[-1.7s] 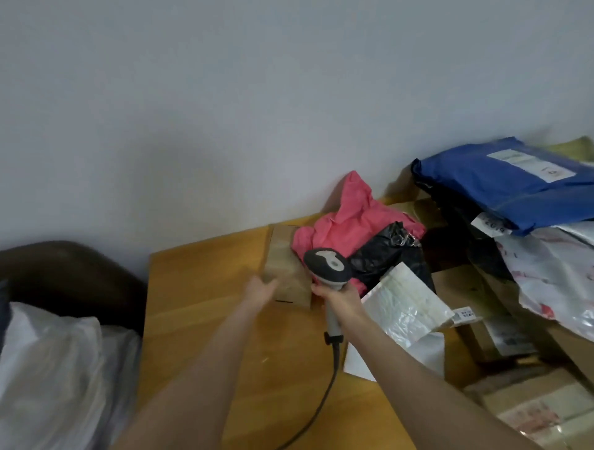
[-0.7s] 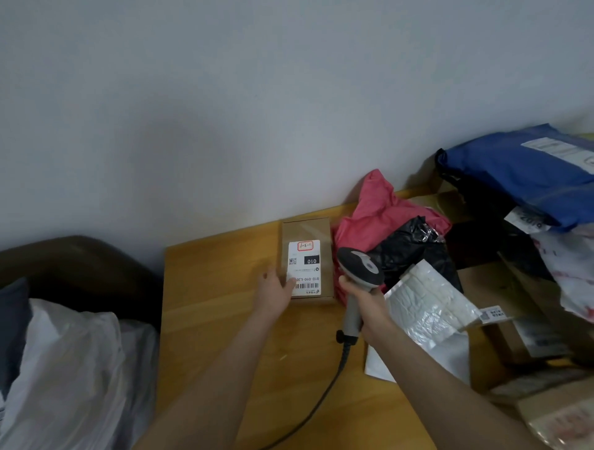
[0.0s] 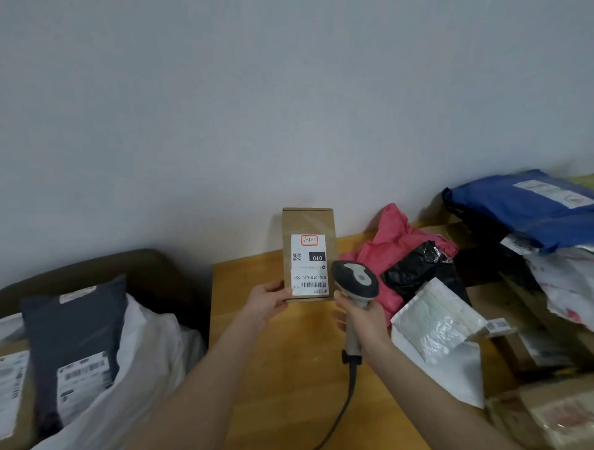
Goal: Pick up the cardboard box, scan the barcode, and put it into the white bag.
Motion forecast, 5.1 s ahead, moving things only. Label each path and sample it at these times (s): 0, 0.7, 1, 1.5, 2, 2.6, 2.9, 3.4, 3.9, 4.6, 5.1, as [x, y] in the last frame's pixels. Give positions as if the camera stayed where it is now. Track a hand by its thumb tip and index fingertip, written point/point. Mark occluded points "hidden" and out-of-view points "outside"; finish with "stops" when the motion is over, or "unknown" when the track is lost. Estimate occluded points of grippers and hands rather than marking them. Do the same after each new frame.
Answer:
flat cardboard box with red-stamped label: [309, 253] [250, 263] [239, 266] [213, 269] outside outside outside outside stops
handheld barcode scanner: [355, 299] [280, 382] [270, 393] [251, 365] [77, 392] outside outside outside outside outside outside
large white woven bag: [130, 380] [130, 380] [130, 380] [130, 380] [130, 380] [130, 380] [130, 380] [161, 427] [174, 432] [163, 419] [170, 419]
left hand: [293, 293]/[282, 286] [234, 307]/[227, 292] [225, 309]/[219, 295] [200, 317]/[192, 301] outside outside outside outside outside outside outside
right hand: [333, 295]/[336, 296] [255, 390]/[255, 405] [245, 401]/[246, 416] [228, 370]/[225, 382] [46, 412]/[49, 418] outside outside outside outside outside outside

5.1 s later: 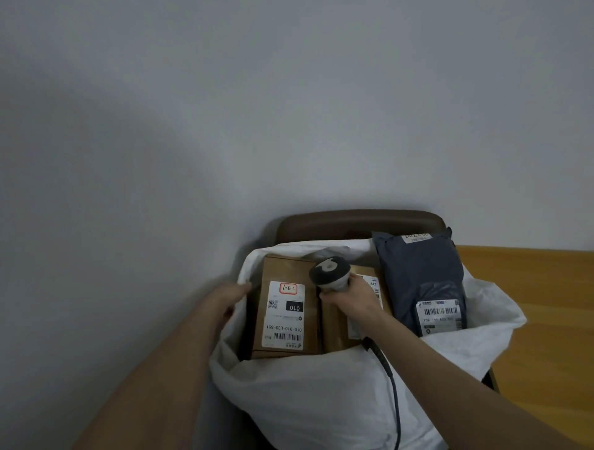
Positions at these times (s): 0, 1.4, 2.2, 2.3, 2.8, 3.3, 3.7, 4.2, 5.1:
handheld barcode scanner: [333, 279] [350, 297] [457, 351] [456, 350] [494, 300] [543, 254] [485, 247] [487, 238] [442, 200]
large white woven bag: [343, 380] [362, 400] [391, 403] [394, 398] [399, 411] [394, 374] [358, 361] [360, 382] [363, 346]
left hand: [250, 287]/[245, 298] [232, 289]/[221, 281] [386, 378]/[377, 368] [385, 363]/[378, 361] [428, 392]/[398, 323] [428, 280]/[414, 291] [390, 220]/[379, 227] [412, 267]/[394, 269] [350, 235]/[339, 240]
right hand: [319, 296]/[329, 281] [338, 319]/[341, 302] [442, 375]/[447, 366] [446, 381]/[451, 368] [483, 332]/[485, 322] [516, 264]/[534, 269] [465, 259]/[475, 263] [477, 259]/[479, 257] [452, 221]/[449, 214]

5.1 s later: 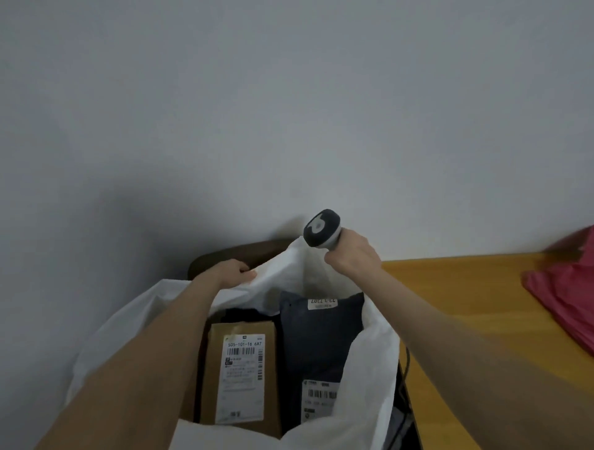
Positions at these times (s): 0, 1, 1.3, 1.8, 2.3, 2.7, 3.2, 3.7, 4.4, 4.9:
handheld barcode scanner: [324, 233] [300, 236] [311, 241] [352, 296] [338, 326] [355, 272] [361, 323] [367, 296] [354, 276] [384, 215]
large white woven bag: [269, 390] [270, 390] [275, 388] [273, 368] [282, 385] [281, 360] [275, 356] [274, 354] [277, 355] [279, 324]
left hand: [253, 272]/[247, 276] [214, 292]/[198, 292] [190, 253]/[184, 247] [113, 342]/[88, 335] [139, 372]/[122, 395] [117, 318]/[110, 315] [116, 444]/[102, 448] [136, 356]/[118, 359] [140, 308]/[132, 314] [113, 248]/[119, 251]
right hand: [335, 253]/[332, 246] [308, 254]/[308, 255] [315, 264]/[315, 260] [352, 325]/[364, 315] [323, 344]/[339, 350] [350, 303]/[356, 291] [349, 354]/[362, 341] [362, 324]/[371, 317] [351, 309]/[353, 299] [377, 250]/[381, 237]

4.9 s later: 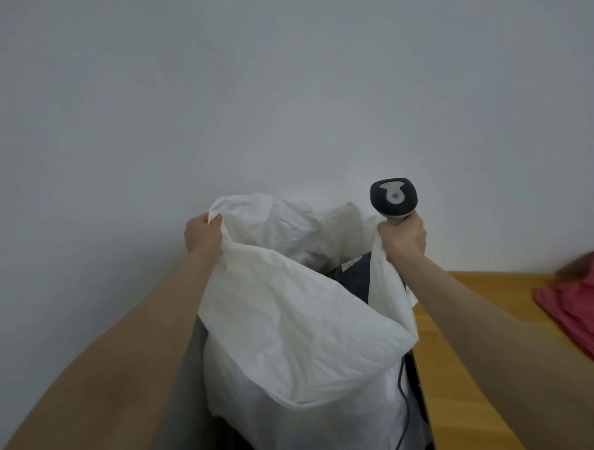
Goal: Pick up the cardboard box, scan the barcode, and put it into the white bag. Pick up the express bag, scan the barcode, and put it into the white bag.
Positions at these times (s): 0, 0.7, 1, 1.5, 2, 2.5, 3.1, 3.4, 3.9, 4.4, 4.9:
handheld barcode scanner: [394, 204] [398, 250] [413, 258] [517, 385] outside outside outside outside outside outside outside
large white woven bag: [306, 325] [306, 371] [311, 373] [321, 343] stops
left hand: [217, 216]/[218, 221] [256, 355]/[236, 355] [274, 338]/[261, 337] [425, 293]/[429, 281] outside outside outside outside outside outside outside
right hand: [390, 228]/[392, 219] [403, 271]/[403, 263] [402, 275]/[411, 277] [485, 374]/[487, 378] outside outside outside outside outside outside outside

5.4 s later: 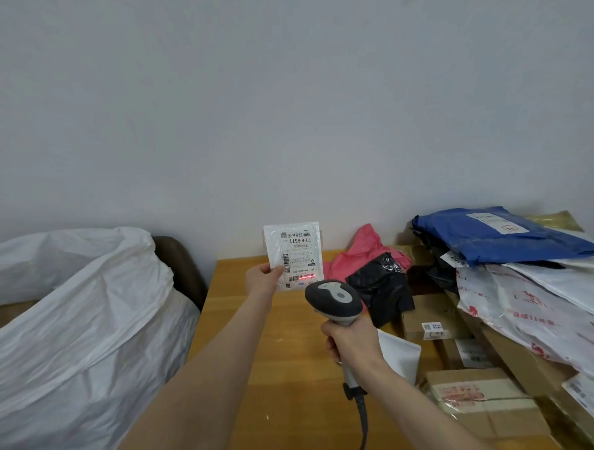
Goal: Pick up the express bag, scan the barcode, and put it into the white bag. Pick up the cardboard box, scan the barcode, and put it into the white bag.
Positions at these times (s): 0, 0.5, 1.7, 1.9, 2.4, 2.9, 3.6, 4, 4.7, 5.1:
handheld barcode scanner: [339, 319] [285, 290] [106, 254] [125, 253] [280, 298] [448, 373] [555, 426] [500, 389] [416, 328] [369, 340]
small white padded express bag: [294, 256] [240, 253] [39, 305] [48, 302] stops
thick taped cardboard box: [484, 405] [484, 405] [484, 405] [484, 405] [484, 405] [484, 405] [464, 402] [401, 360] [343, 294] [310, 329]
left hand: [281, 267]/[278, 265] [227, 269]/[228, 272] [32, 294]/[27, 296] [50, 251]/[48, 243] [237, 253]/[243, 236] [386, 344]/[383, 315] [448, 422]/[443, 357] [386, 350]/[368, 330] [316, 307]/[310, 295] [299, 362]/[291, 311]
right hand: [325, 332]/[326, 339] [267, 304]/[267, 307] [92, 260]/[91, 262] [111, 257]/[110, 261] [263, 293]/[265, 295] [430, 360]/[430, 369] [525, 410]/[528, 419] [470, 376]/[476, 385] [391, 314]/[402, 321] [347, 332]/[355, 334]

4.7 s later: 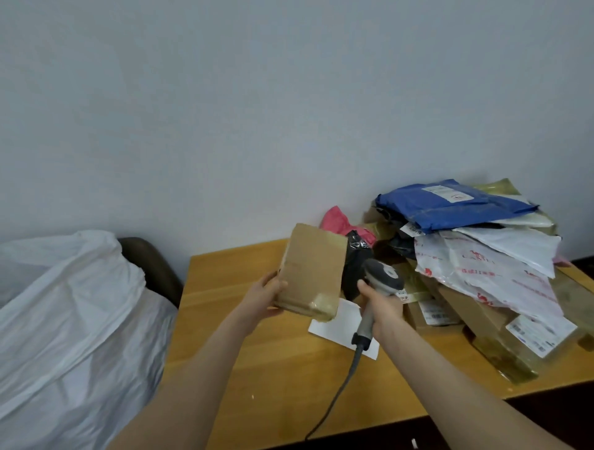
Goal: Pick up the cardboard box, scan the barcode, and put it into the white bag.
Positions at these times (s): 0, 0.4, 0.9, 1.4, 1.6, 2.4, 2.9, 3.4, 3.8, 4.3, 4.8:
handheld barcode scanner: [379, 292] [340, 310] [340, 344] [320, 290] [306, 280] [282, 291] [225, 241] [93, 234] [108, 240] [144, 249] [285, 293]
thick taped cardboard box: [312, 271] [288, 310] [300, 340] [286, 294] [276, 282] [258, 277] [184, 235] outside [58, 296] [39, 288] [39, 288]
left hand: [287, 285]/[282, 276] [278, 340]/[266, 294] [278, 321]/[274, 327] [261, 293]/[259, 298] [253, 287]/[247, 279] [242, 292]/[231, 278] [164, 248]/[158, 243] outside [19, 285]/[23, 300] [73, 220]/[67, 211] [242, 257]/[237, 239]
right hand: [356, 283]/[367, 288] [319, 306]/[327, 307] [317, 337]/[326, 341] [298, 294]/[309, 289] [288, 283]/[293, 278] [266, 297]/[265, 306] [203, 246]/[207, 252] [78, 240]/[78, 247] [98, 247]/[96, 250] [131, 247]/[131, 252] [267, 289]/[270, 296]

